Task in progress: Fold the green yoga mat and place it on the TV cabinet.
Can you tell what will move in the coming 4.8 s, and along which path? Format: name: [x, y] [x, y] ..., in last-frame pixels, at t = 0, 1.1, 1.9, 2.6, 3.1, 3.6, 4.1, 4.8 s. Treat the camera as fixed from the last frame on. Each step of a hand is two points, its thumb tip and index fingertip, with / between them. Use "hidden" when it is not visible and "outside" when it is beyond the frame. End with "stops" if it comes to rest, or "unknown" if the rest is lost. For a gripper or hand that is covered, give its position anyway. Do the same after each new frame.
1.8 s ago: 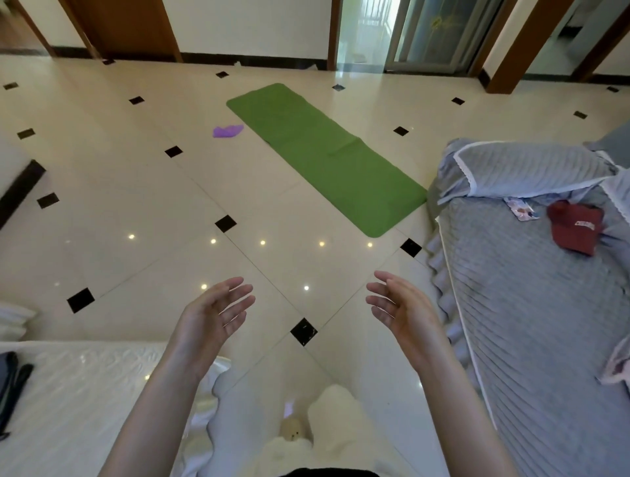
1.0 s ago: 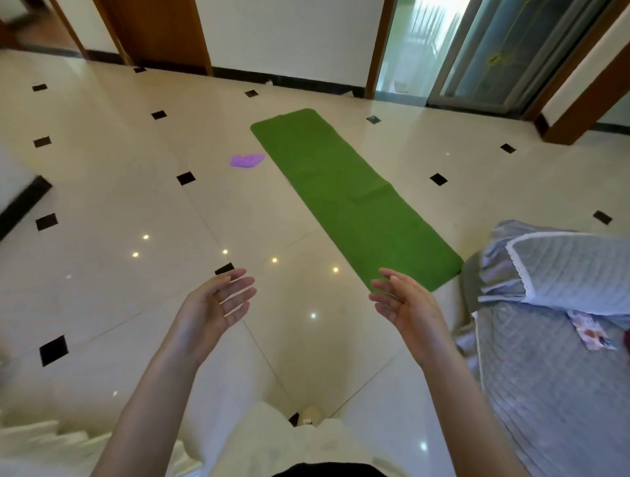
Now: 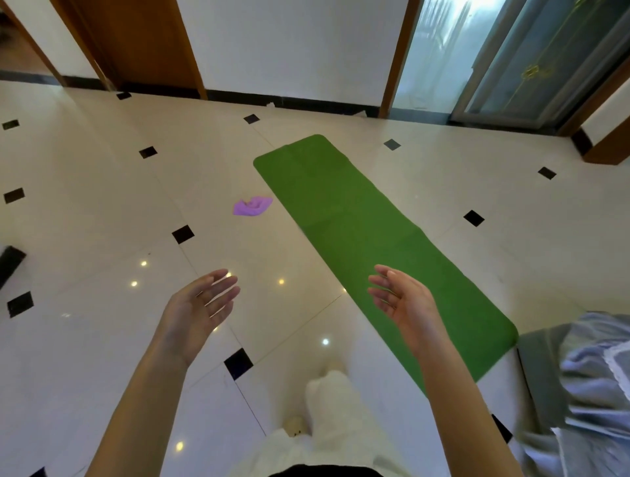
left hand: [215, 278]/[231, 272] [250, 96]/[258, 95] [259, 50]/[266, 51] [290, 54]/[296, 58] [298, 110]/[302, 111] [304, 184]/[308, 183] [300, 211]/[309, 209] [293, 219]/[304, 210]
right hand: [387, 272]/[374, 267] [343, 104]/[337, 101] [327, 81]/[325, 77] [334, 79]/[332, 73] [329, 130]/[329, 126] [326, 198]/[328, 196] [317, 217]/[326, 213] [301, 231]/[318, 222]

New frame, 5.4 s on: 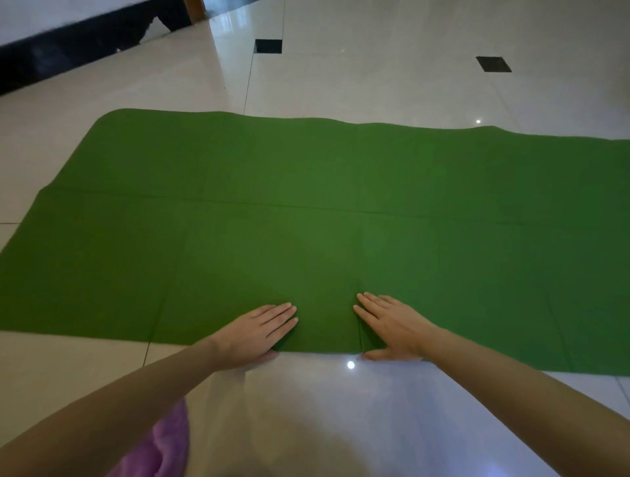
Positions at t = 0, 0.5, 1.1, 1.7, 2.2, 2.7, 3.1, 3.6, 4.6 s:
green and blue yoga mat: [349, 226] [359, 215] [378, 140] [374, 141] [359, 129] [366, 128] [364, 133] [354, 143] [356, 157]
left hand: [274, 348]/[283, 319] [223, 301]/[280, 289] [230, 161]/[287, 130] [245, 125]/[275, 120] [228, 74]/[262, 61] [243, 75]/[273, 48] [239, 82]/[269, 53] [254, 96]/[269, 63] [304, 175]/[295, 174]
right hand: [357, 352]/[353, 298] [387, 330]/[367, 305] [428, 210]/[392, 180] [451, 192]/[417, 158] [421, 92]/[408, 78] [429, 99]/[404, 72] [396, 106]/[385, 67] [388, 112]/[380, 82] [331, 178]/[339, 187]

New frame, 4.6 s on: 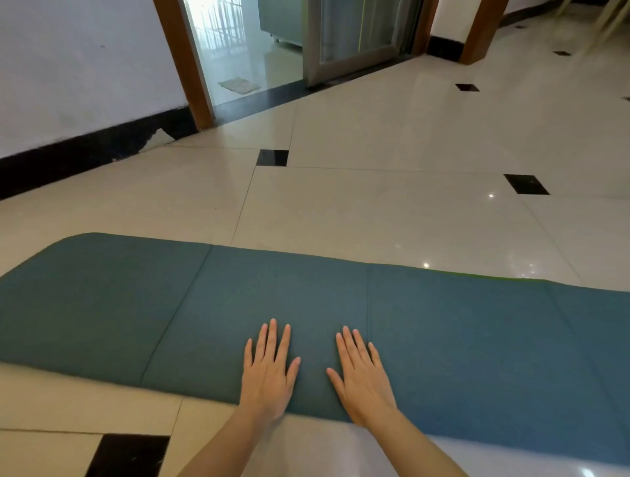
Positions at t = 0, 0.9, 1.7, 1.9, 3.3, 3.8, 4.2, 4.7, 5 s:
green and blue yoga mat: [366, 320] [445, 354] [403, 361] [386, 365] [315, 345] [312, 344] [337, 367] [377, 369] [382, 359]
left hand: [294, 351]/[284, 336] [432, 432]/[456, 409] [387, 456]/[406, 445] [371, 459]/[392, 451] [62, 374]/[47, 377] [58, 356]/[41, 339] [125, 389]/[124, 374] [158, 413]/[196, 366] [156, 413]/[198, 373]
right hand: [331, 358]/[342, 356] outside/[552, 412] outside/[489, 460] outside/[484, 464] [270, 394]/[281, 384] [274, 385]/[288, 345] [355, 298]/[361, 283] [359, 332]/[366, 300] [304, 397]/[292, 351]

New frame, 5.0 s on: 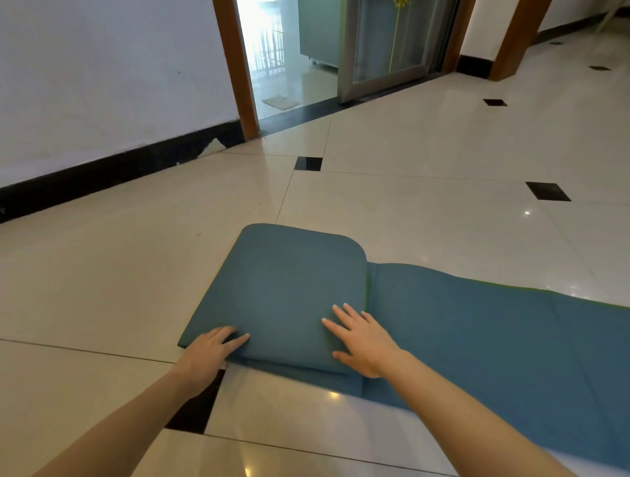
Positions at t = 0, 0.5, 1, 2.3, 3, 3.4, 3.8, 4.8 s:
green and blue yoga mat: [399, 325] [404, 335] [405, 335] [595, 342] [592, 363] [601, 367] [601, 367] [609, 379]
left hand: [218, 348]/[248, 323] [194, 312]/[175, 329] [200, 308]/[184, 320] [569, 377]/outside [569, 472]/[579, 451] [504, 387]/[501, 381] [524, 338]/[519, 308] [563, 312]/[531, 294]
right hand: [332, 345]/[324, 310] [355, 379]/[329, 333] [327, 405]/[332, 376] outside [589, 386]/[570, 363] [585, 391]/[563, 367] [572, 392]/[585, 363] [590, 406]/outside

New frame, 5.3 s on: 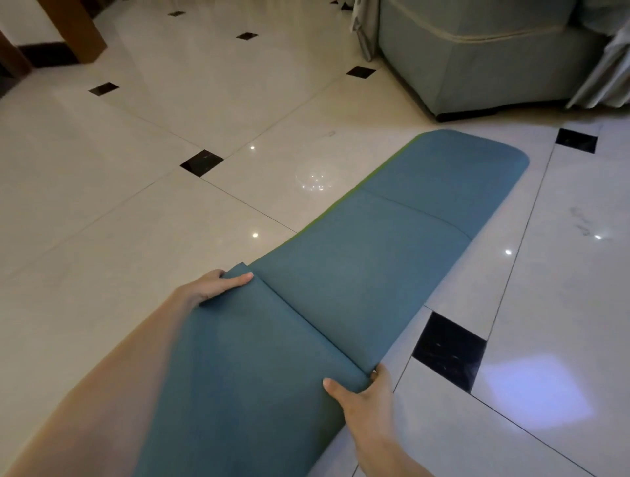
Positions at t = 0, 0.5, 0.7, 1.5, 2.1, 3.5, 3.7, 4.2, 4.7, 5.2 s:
green and blue yoga mat: [320, 305] [304, 275] [296, 256] [319, 296] [339, 319] [326, 291] [326, 291] [324, 283] [347, 258] [337, 267]
left hand: [254, 272]/[237, 284] [179, 210]/[200, 204] [174, 208]/[177, 174] [184, 376]/[149, 313] [269, 468]/[311, 373] [378, 383]/[357, 337] [373, 368]/[349, 331] [374, 377]/[351, 336] [300, 288]/[292, 235] [308, 171]/outside
right hand: [319, 382]/[350, 362] [341, 304]/[404, 237] [360, 270]/[419, 195] [379, 412]/[379, 381] outside/[406, 404] [429, 261]/[429, 247] [424, 214]/[429, 205] [398, 218]/[402, 213] [402, 207]/[410, 188] [412, 240]/[413, 218]

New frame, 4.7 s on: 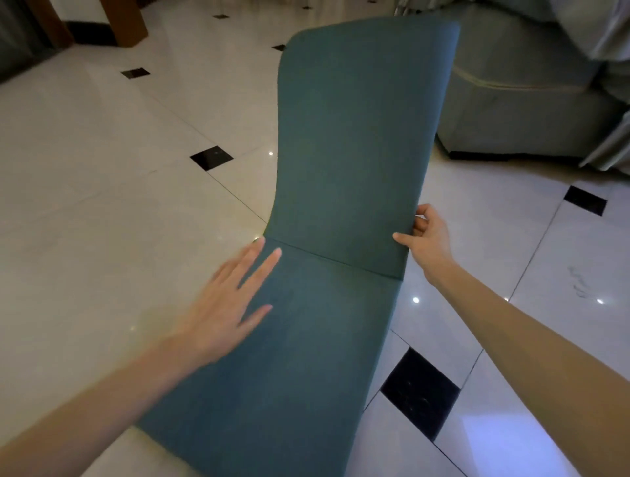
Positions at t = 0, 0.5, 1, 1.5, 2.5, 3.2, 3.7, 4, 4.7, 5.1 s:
green and blue yoga mat: [325, 275] [315, 283] [279, 320] [258, 354] [268, 371] [268, 371] [272, 371] [273, 372] [260, 361] [214, 231]
left hand: [274, 298]/[276, 243] [292, 180]/outside [276, 266]/[323, 129] [206, 315]/[244, 299] outside/[237, 426] [248, 333]/[242, 299] [229, 321]/[184, 293] [222, 320]/[199, 316] [226, 313]/[188, 269] [199, 174]/outside
right hand: [395, 235]/[405, 217] [400, 270]/[405, 248] [403, 281]/[394, 279] [415, 291]/[379, 273] [260, 383]/[271, 334] [328, 353]/[362, 304] [329, 360]/[382, 366] [338, 360]/[369, 365] [328, 340]/[349, 329] [301, 201]/[315, 107]

